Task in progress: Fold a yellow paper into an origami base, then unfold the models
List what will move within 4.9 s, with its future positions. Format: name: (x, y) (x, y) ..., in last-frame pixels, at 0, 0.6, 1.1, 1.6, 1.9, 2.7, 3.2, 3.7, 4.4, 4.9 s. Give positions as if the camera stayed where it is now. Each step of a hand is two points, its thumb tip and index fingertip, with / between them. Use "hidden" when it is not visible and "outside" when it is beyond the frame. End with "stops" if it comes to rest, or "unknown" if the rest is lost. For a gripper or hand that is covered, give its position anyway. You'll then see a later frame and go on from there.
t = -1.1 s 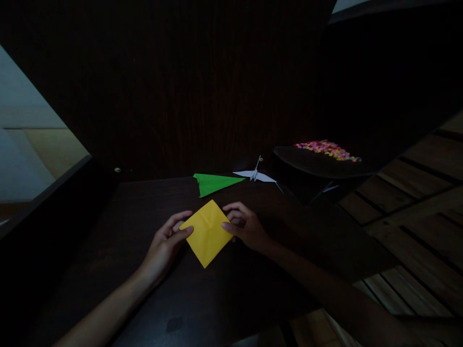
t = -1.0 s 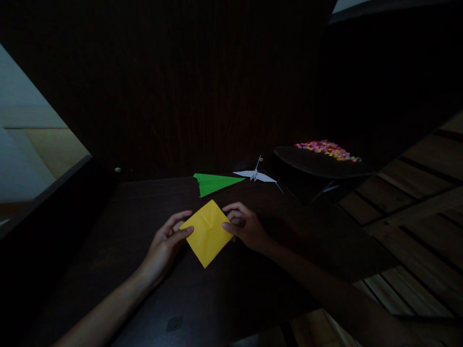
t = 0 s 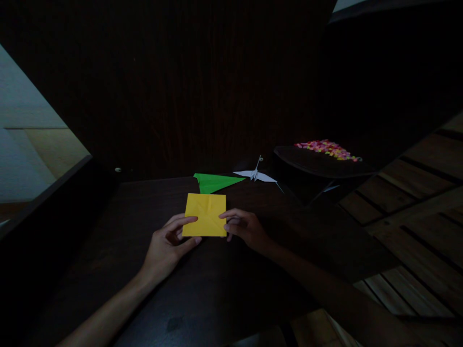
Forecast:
yellow folded origami paper: (205, 216) (208, 218) (212, 228) (213, 233) (212, 238) (211, 239) (208, 230) (211, 229) (218, 250) (215, 262)
left hand: (201, 237)/(199, 220) (199, 232)/(199, 224) (196, 227)/(197, 219) (199, 234)/(193, 209) (202, 241)/(194, 205) (202, 236)/(205, 231) (202, 241)/(204, 223) (200, 236)/(205, 223) (211, 247)/(218, 244) (212, 252)/(212, 262)
right hand: (224, 227)/(220, 219) (228, 219)/(226, 198) (227, 216)/(226, 209) (226, 218)/(227, 220) (224, 222)/(224, 214) (224, 224)/(219, 218) (224, 229)/(221, 216) (225, 223)/(224, 217) (222, 227)/(225, 229) (221, 226)/(227, 241)

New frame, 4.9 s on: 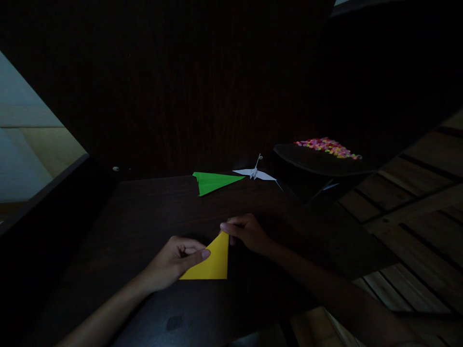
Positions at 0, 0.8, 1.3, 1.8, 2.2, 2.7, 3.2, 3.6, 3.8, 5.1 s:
yellow folded origami paper: (214, 261) (215, 244) (224, 230) (224, 228) (223, 226) (221, 221) (217, 229) (212, 231) (209, 232) (209, 234)
left hand: (211, 252)/(212, 262) (210, 244)/(215, 244) (210, 247)/(213, 249) (209, 246)/(212, 250) (209, 244)/(212, 253) (211, 244)/(215, 240) (211, 244)/(215, 235) (205, 236)/(213, 237) (203, 237)/(211, 236) (211, 254)/(212, 240)
right hand: (220, 225)/(226, 240) (218, 229)/(226, 237) (228, 214)/(234, 224) (229, 211)/(233, 220) (229, 213)/(230, 218) (226, 218)/(227, 208) (218, 238)/(222, 209) (219, 240)/(216, 209) (218, 243)/(213, 213) (221, 230)/(215, 215)

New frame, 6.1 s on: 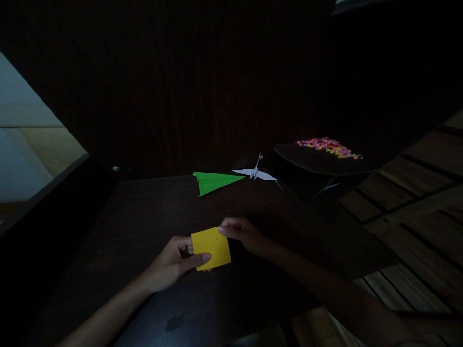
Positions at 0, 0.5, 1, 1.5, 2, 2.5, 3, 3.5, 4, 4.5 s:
yellow folded origami paper: (211, 249) (212, 247) (209, 258) (207, 267) (204, 266) (202, 262) (201, 260) (199, 249) (202, 233) (206, 216)
left hand: (213, 257)/(217, 254) (213, 258)/(214, 260) (213, 254)/(215, 251) (214, 258)/(215, 251) (212, 254)/(214, 250) (211, 249)/(216, 243) (210, 245)/(213, 242) (202, 231)/(203, 231) (186, 220)/(188, 218) (178, 217)/(177, 214)
right hand: (218, 228)/(221, 238) (218, 227)/(223, 236) (215, 236)/(219, 245) (213, 245)/(217, 254) (211, 245)/(219, 255) (213, 242)/(217, 246) (215, 239)/(219, 244) (218, 230)/(221, 236) (229, 215)/(230, 221) (239, 203)/(238, 208)

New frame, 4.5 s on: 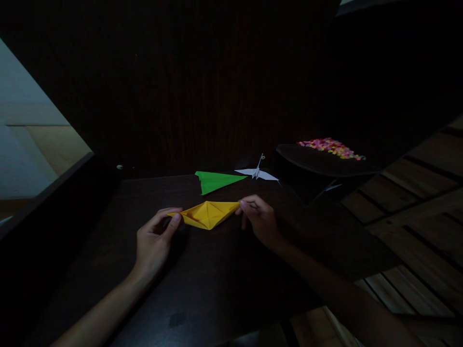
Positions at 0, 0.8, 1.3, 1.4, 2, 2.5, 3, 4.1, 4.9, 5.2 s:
yellow folded origami paper: (208, 214) (211, 207) (209, 213) (208, 216) (205, 235) (203, 235) (204, 234) (215, 232) (213, 229) (213, 227)
left hand: (181, 215)/(180, 212) (181, 215)/(179, 212) (187, 221)/(185, 214) (190, 226)/(186, 213) (206, 237)/(206, 218) (203, 233)/(206, 224) (204, 232)/(206, 224) (202, 230)/(215, 221) (214, 243)/(205, 213) (213, 243)/(203, 212)
right hand: (242, 202)/(241, 207) (248, 196)/(246, 200) (244, 203)/(241, 204) (241, 207)/(238, 208) (233, 222)/(229, 221) (226, 234)/(224, 223) (214, 249)/(215, 215) (220, 228)/(226, 214) (222, 233)/(222, 224) (224, 230)/(219, 225)

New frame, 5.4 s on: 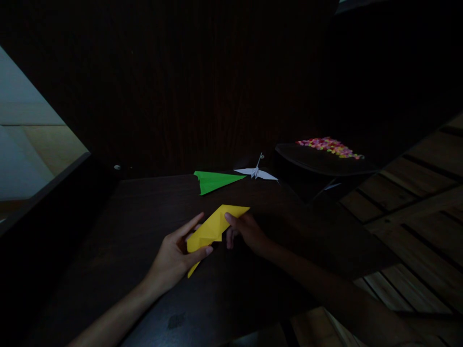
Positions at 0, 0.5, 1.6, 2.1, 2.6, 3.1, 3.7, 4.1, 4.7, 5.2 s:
yellow folded origami paper: (213, 229) (215, 230) (213, 237) (210, 249) (212, 247) (211, 250) (210, 251) (210, 250) (209, 260) (208, 251)
left hand: (213, 247)/(203, 214) (212, 237)/(214, 229) (214, 246)/(216, 245) (215, 242)/(218, 248) (215, 244)/(218, 250) (215, 246)/(217, 251) (215, 245)/(217, 250) (214, 247)/(215, 249) (214, 254)/(215, 230) (214, 257)/(213, 230)
right hand: (225, 213)/(220, 230) (225, 213)/(222, 229) (228, 214)/(223, 226) (220, 225)/(211, 232) (227, 213)/(213, 226) (230, 211)/(218, 214) (233, 211)/(223, 222) (233, 206)/(235, 230) (226, 212)/(229, 234) (220, 222)/(222, 234)

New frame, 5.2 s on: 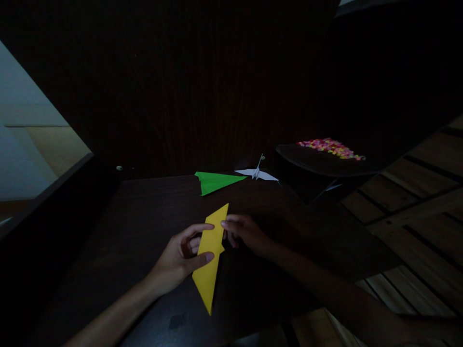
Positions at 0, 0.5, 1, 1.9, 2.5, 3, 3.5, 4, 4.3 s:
yellow folded origami paper: (210, 252) (207, 232) (201, 222) (201, 219) (211, 226) (210, 232) stops
left hand: (216, 257)/(214, 230) (215, 250)/(202, 213) (210, 245)/(189, 204) (194, 226)/(183, 207) (207, 235)/(199, 242) (208, 234)/(206, 230) (208, 233)/(204, 243) (210, 234)/(208, 251) (210, 233)/(210, 248)
right hand: (221, 222)/(223, 234) (216, 237)/(214, 224) (214, 255)/(211, 242) (231, 213)/(232, 216) (219, 231)/(225, 232) (219, 231)/(222, 235) (220, 228)/(223, 234) (222, 227)/(225, 228) (223, 224)/(226, 229)

